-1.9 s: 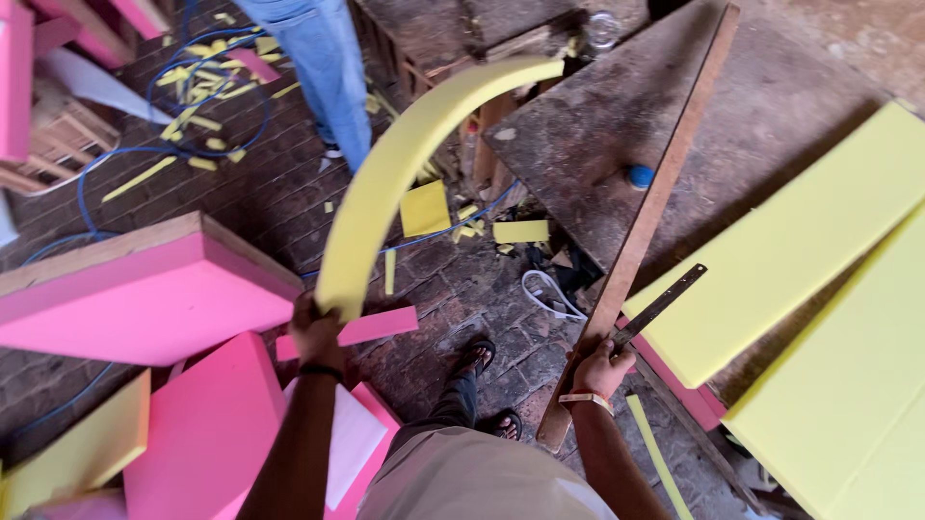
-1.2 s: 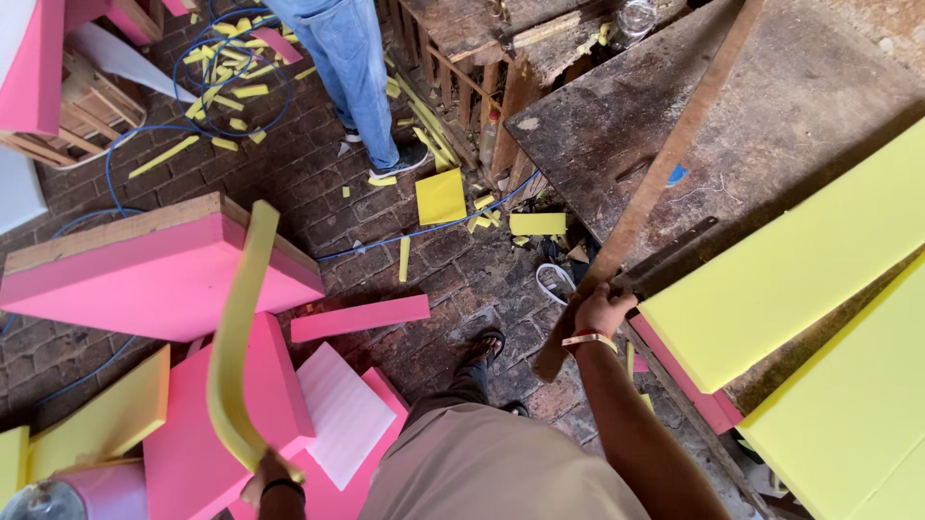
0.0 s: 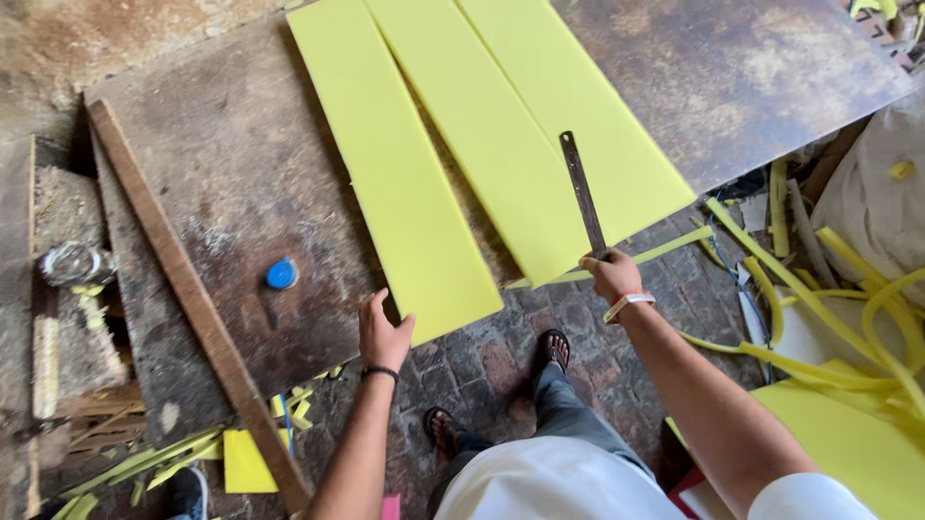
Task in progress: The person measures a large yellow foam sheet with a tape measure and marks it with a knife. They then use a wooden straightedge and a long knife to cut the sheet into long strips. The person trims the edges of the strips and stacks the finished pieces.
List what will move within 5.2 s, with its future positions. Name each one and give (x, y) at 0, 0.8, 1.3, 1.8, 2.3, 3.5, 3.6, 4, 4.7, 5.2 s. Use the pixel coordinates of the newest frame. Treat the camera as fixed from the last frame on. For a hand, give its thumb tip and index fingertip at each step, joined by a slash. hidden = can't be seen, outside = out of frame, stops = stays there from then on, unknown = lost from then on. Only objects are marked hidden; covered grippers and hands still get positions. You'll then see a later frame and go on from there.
long metal knife blade: (584, 198) (648, 175) (614, 215) (602, 191) (692, 248) (741, 230) (735, 234) (732, 245) (779, 203) (783, 169)
wide yellow foam strip: (578, 101) (612, 87) (673, 104) (593, 94) (595, 138) (671, 177) (670, 180) (679, 176) (716, 170) (732, 165)
wide yellow foam strip: (491, 123) (510, 130) (567, 104) (529, 68) (530, 60) stops
wide yellow foam strip: (393, 166) (430, 150) (480, 58) (468, 14) stops
left hand: (411, 316)/(382, 291) (440, 272)/(403, 251) (443, 152)/(422, 113) (545, 230)/(535, 174) (540, 243)/(557, 220) (554, 279)/(572, 263) (549, 283)/(566, 265) (556, 280)/(572, 258) (738, 175)/(749, 154) (752, 162)/(771, 139)
right hand: (583, 260)/(586, 262) (656, 220)/(673, 227) (597, 267)/(596, 273) (575, 244)/(579, 244) (650, 289)/(650, 285) (693, 279)/(696, 274) (689, 283)/(691, 278) (685, 291)/(688, 286) (732, 250)/(724, 244) (732, 217)/(718, 214)

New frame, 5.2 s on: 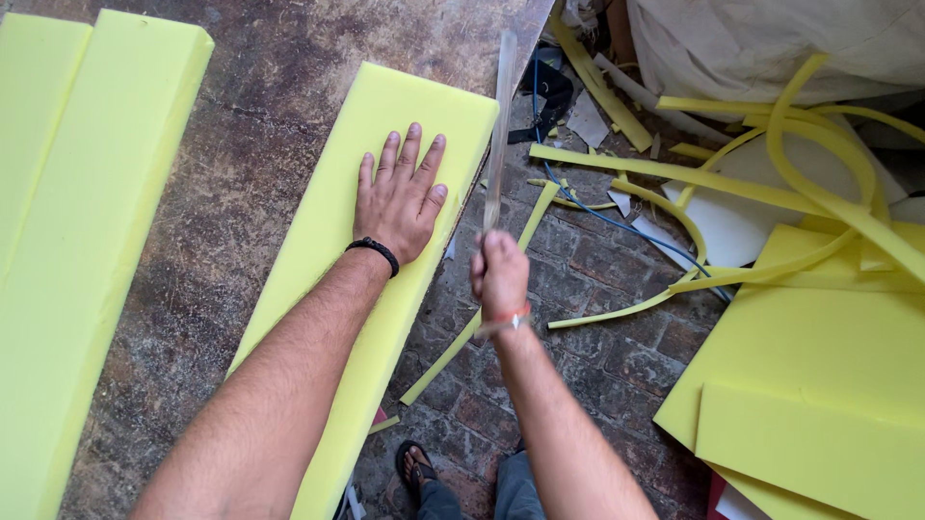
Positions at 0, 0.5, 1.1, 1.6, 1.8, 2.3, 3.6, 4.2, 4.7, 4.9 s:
long metal knife blade: (499, 142) (474, 201) (448, 151) (433, 225) (426, 287) (400, 276) (418, 311) (393, 308) (365, 463) (357, 381)
wide yellow foam strip: (364, 289) (356, 291) (354, 289) (339, 303) (333, 315) (328, 350) (351, 327) (333, 332) (326, 340) (312, 361)
left hand: (441, 186)/(439, 136) (441, 187)/(440, 136) (449, 174)/(416, 114) (383, 327)/(368, 274) (387, 313)/(373, 262) (394, 295)/(363, 241) (343, 305)/(310, 261) (363, 380)/(351, 326) (350, 369)/(324, 309) (329, 472)/(310, 415)
right hand: (491, 245)/(474, 253) (475, 266)/(464, 277) (456, 275)/(446, 293) (435, 334)/(428, 352) (431, 379)/(424, 394) (403, 395)/(400, 413) (422, 395)/(408, 405) (401, 415)/(392, 431) outside (367, 500)/(365, 508)

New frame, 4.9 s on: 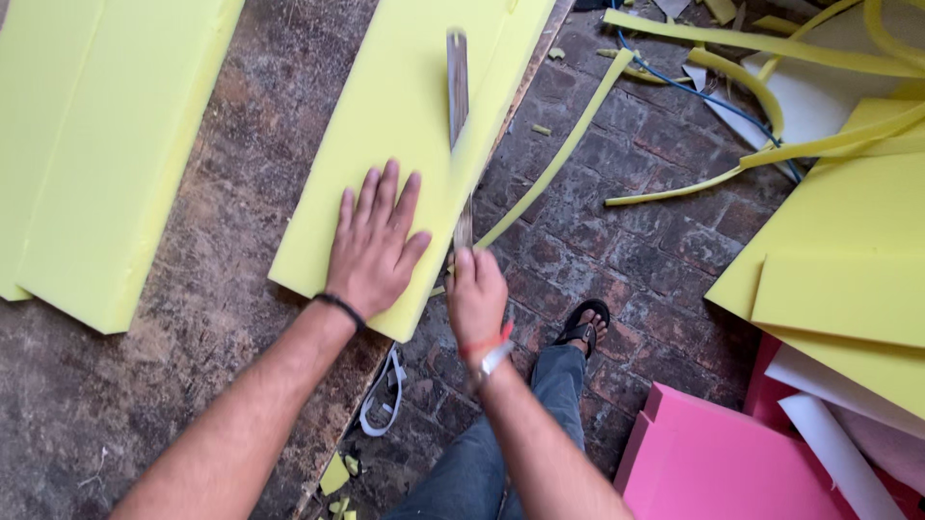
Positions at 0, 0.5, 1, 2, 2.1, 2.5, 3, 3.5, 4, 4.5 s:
long metal knife blade: (460, 144) (430, 233) (397, 369) (560, 61) (505, 4) outside outside outside (601, 18) (648, 9)
wide yellow foam strip: (426, 94) (411, 119) (415, 116) (458, 14) outside outside outside (410, 104) (429, 175) (442, 127)
left hand: (431, 226)/(414, 165) (420, 236)/(393, 176) (365, 213)/(355, 153) (365, 222)/(319, 185) (348, 208)/(312, 160) (148, 91)/(112, 7) (398, 188)/(325, 150) (314, 238)/(281, 214) (334, 281)/(313, 258) (439, 145)/(414, 93)
right hand: (460, 270)/(454, 284) (427, 360)/(420, 379) (396, 434)/(387, 450) (582, 224)/(588, 191) (575, 142)/(583, 123) outside outside outside (599, 131)/(604, 112) (624, 126)/(617, 115)

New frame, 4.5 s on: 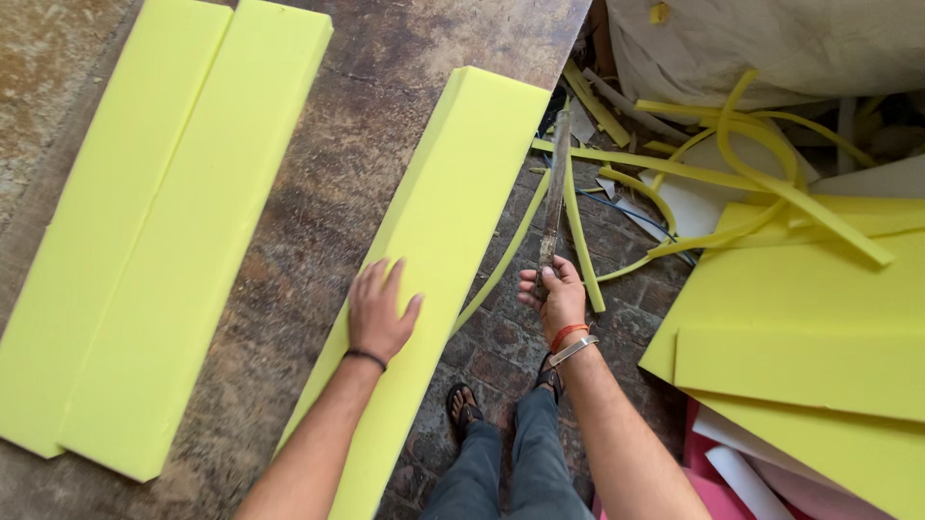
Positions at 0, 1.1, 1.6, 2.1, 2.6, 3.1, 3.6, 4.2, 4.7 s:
long metal knife blade: (555, 195) (524, 107) (500, 189) (475, 247) (466, 245) (452, 246) (434, 323) (396, 437) (371, 419)
wide yellow foam strip: (419, 282) (440, 229) (438, 230) (445, 234) (429, 246) (420, 288) (394, 329) (375, 354) (367, 383)
left hand: (417, 295)/(397, 259) (498, 164)/(493, 127) (500, 155)/(485, 113) (484, 159)/(458, 116) (450, 256)/(441, 216) (464, 236)/(433, 192) (397, 396)/(386, 354) (384, 388)/(370, 346) (350, 474)/(340, 431)
right hand: (549, 270)/(543, 260) (520, 194)/(508, 208) (503, 243)/(493, 255) (480, 303)/(470, 313) (469, 314)/(460, 325) (451, 349)/(442, 364) (427, 406)/(425, 410) (400, 506)/(393, 516) (378, 519)/outside

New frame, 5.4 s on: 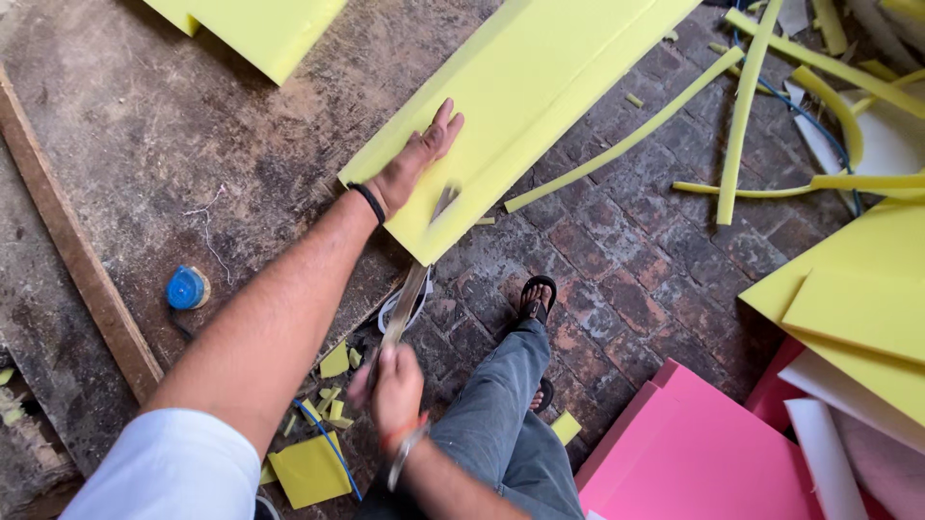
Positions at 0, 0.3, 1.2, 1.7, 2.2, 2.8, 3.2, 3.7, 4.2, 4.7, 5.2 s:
long metal knife blade: (418, 274) (375, 322) (286, 243) hidden hidden hidden hidden hidden (267, 244) stops
wide yellow foam strip: (528, 72) (546, 49) outside (629, 61) outside outside outside outside hidden hidden hidden
wide yellow foam strip: (275, 26) (275, 26) (275, 26) (275, 26) (275, 26) (275, 26) (275, 26) (275, 26) (275, 26) outside outside
thin yellow foam trimming: hidden (573, 104) (675, 196) stops
left hand: (447, 117)/(459, 92) (492, 201)/(480, 109) (478, 149)/(470, 100) (514, 175)/(500, 163) (690, 498)/(699, 463) outside outside outside/(721, 496) (495, 117)/(492, 124) (303, 46)/(295, 64) (376, 137)/(389, 155)
right hand: (391, 338)/(377, 354) (388, 371)/(386, 384) (330, 267)/(328, 241) (545, 201)/(592, 218) outside outside outside outside (655, 193)/(671, 187) (550, 58)/(561, 56) outside

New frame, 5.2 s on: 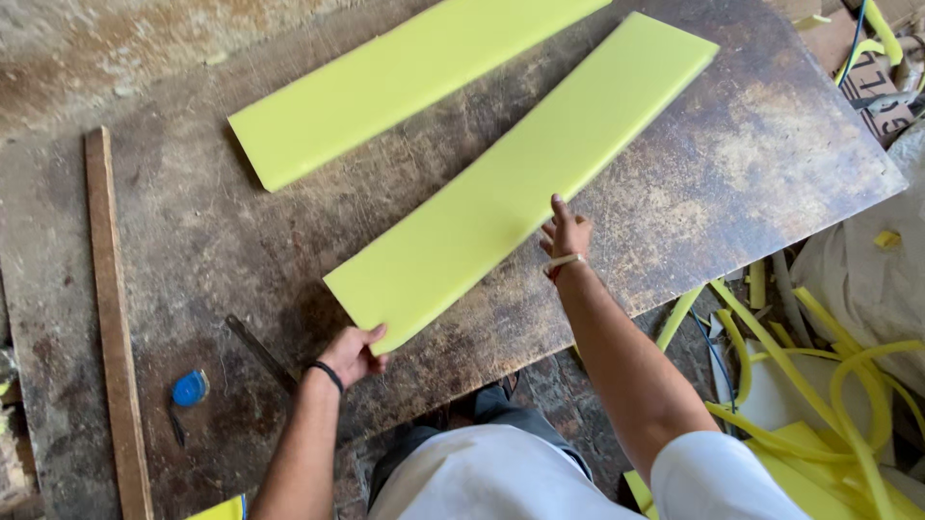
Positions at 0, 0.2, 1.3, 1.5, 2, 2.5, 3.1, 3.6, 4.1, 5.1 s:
long metal knife blade: (267, 358) (267, 358) (286, 358) (290, 360) (287, 329) (632, 335) (731, 279) (734, 256) (715, 265) (604, 323)
wide yellow foam strip: (528, 181) (542, 234) (560, 323) (560, 323) (560, 323) (560, 323) (620, 280) (623, 278) (626, 279) (601, 288)
left hand: (385, 324)/(389, 335) (366, 358)/(368, 364) (325, 367)/(300, 360) (315, 366)/(284, 366) (299, 341)/(288, 330) (626, 366)/(633, 343) (714, 270)/(732, 239) (708, 270)/(728, 239) (720, 267)/(738, 236) (643, 306)/(662, 274)
right hand: (554, 198)/(574, 214) (558, 246)/(577, 252) (579, 341)/(587, 341) (555, 376)/(560, 370) (521, 405)/(521, 393) (605, 415)/(598, 407) (703, 321)/(694, 315) (697, 309)/(684, 310) (677, 319)/(663, 321) (581, 366)/(572, 363)

